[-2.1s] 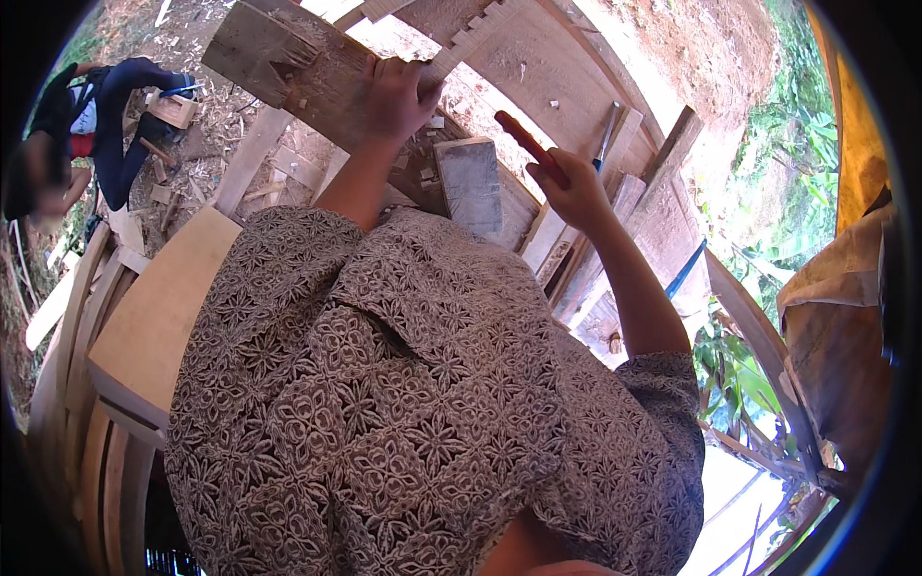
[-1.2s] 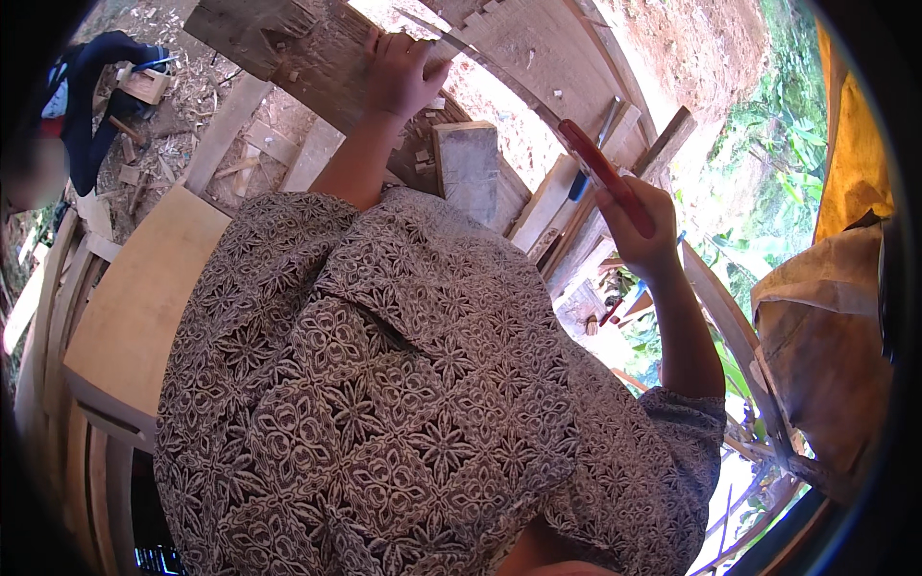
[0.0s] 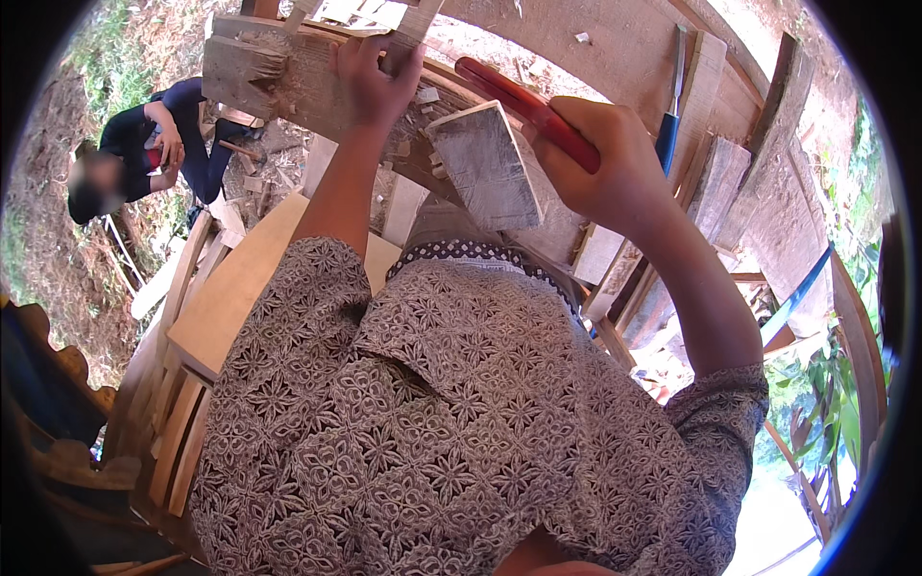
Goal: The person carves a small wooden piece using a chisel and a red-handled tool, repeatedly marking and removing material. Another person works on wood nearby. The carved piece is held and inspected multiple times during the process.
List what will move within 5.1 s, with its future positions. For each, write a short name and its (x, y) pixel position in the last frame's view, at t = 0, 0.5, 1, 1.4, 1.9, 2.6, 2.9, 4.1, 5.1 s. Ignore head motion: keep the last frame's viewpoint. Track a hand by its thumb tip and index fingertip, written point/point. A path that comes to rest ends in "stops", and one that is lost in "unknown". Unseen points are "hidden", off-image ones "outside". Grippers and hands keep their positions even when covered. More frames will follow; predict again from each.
red-handled hand saw: (455, 66) (512, 88) (614, 79) (598, 45) (645, 122) (606, 78) (542, 26) (521, 17) (516, 23)
notched wooden strip: (421, 16) (477, 10) outside outside (523, 3) outside (545, 1) (553, 35) (522, 13)
left hand: (419, 52)/(396, 42) (472, 56)/(449, 44) (534, 44)/(511, 32) (545, 46)/(521, 32) (521, 43)/(497, 32) (522, 39)/(498, 30) (546, 43)/(523, 31) (565, 54)/(544, 33) (503, 40)/(494, 31)
right hand: (543, 145)/(559, 144) (596, 174)/(613, 188) (703, 190)/(719, 213) (718, 131)/(738, 170) (708, 243)/(719, 264) (684, 180)/(693, 190) (621, 83)/(637, 96) (520, 33)/(539, 9) (572, 89)/(582, 76)

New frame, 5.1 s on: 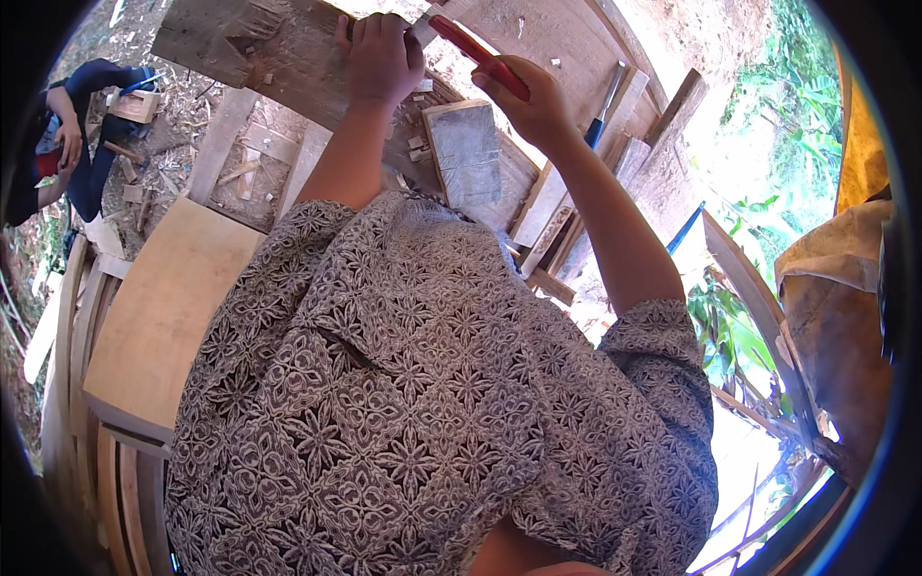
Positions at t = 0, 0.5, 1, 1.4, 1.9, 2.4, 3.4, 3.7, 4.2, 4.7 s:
red-handled hand saw: (432, 20) (401, 5) (412, 16) (451, 55) (487, 98) (493, 113) (441, 53) (446, 54) (464, 56) (467, 78)
grey wooden block: (464, 153) (464, 153) (464, 153) (464, 153) (464, 153) (464, 153) (464, 153) (464, 153) (492, 175) (507, 184)
notched wooden strip: (436, 13) (440, 1) outside (445, 5) (470, 7) (456, 14) (389, 17) (389, 17) (389, 17) (414, 9)
left hand: (409, 37)/(402, 28) (403, 46)/(385, 29) (402, 50)/(376, 30) (411, 51)/(386, 34) (428, 61)/(409, 42) (419, 63)/(397, 44) (278, 63)/(310, 76) (272, 72)/(333, 60) (474, 165)/(472, 118) (392, 48)/(383, 24)
right hand: (474, 84)/(484, 73) (437, 53)/(456, 55) (459, 78)/(474, 79) (506, 127)/(529, 142) (531, 176)/(549, 189) (541, 192)/(559, 204) (498, 132)/(510, 144) (502, 136)/(513, 151) (522, 133)/(521, 136) (519, 155)/(534, 162)

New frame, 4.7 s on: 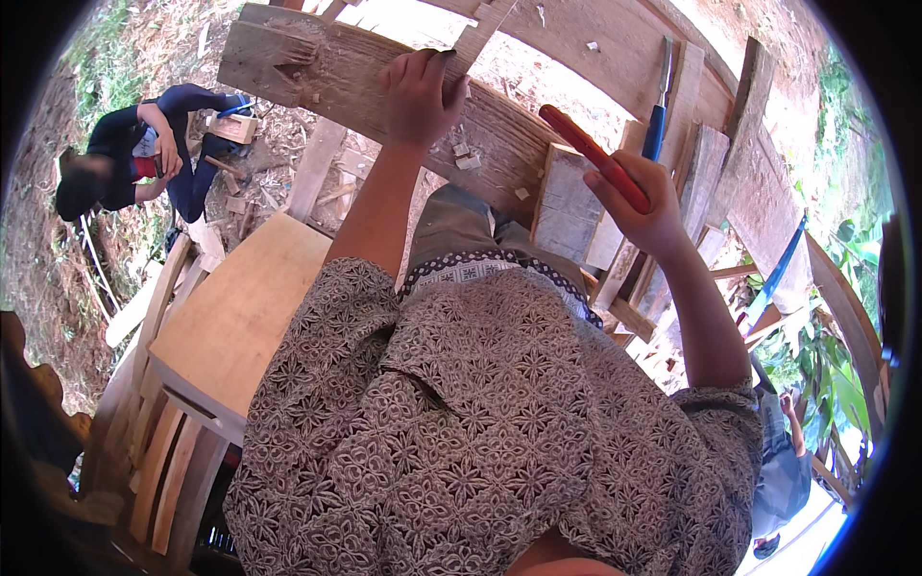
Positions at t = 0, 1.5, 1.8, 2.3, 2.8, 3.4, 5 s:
red-handled hand saw: (530, 105) (561, 136) (550, 127) (563, 132) (560, 130) (563, 119) (463, 67)
notched wooden strip: (474, 40) (476, 41) (475, 43) (472, 44) (477, 48) (488, 42) (494, 31)
left hand: (463, 80)/(449, 57) (456, 90)/(441, 69) (455, 93)/(439, 70) (457, 92)/(438, 70) (462, 92)/(444, 69) (474, 83)/(459, 65) (484, 83)/(464, 69)
right hand: (587, 181)/(605, 188) (611, 216)/(629, 220) (596, 206)/(621, 212) (610, 207)/(630, 215) (608, 196)/(626, 207) (622, 206)/(648, 233) (500, 124)/(534, 144)

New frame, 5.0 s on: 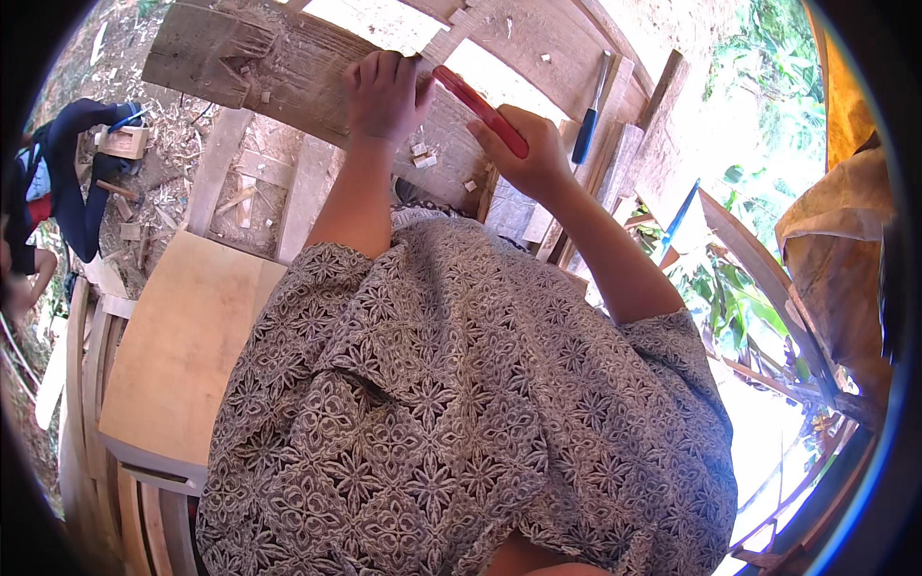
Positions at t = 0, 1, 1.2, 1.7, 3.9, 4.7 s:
red-handled hand saw: (435, 71) hidden hidden (425, 42) (575, 139) (485, 100)
notched wooden strip: (452, 35) (437, 63) hidden hidden outside outside
left hand: (429, 80)/(412, 67) (436, 82)/(420, 61) (440, 81)/(425, 61) (449, 75)/(432, 61) (324, 59)/(303, 44) (344, 50)/(324, 23)
right hand: (471, 127)/(495, 142) (387, 17)/(402, 17) (392, 39)/(408, 30) (399, 18)/(415, 25) (628, 233)/(608, 241) (572, 188)/(556, 203)

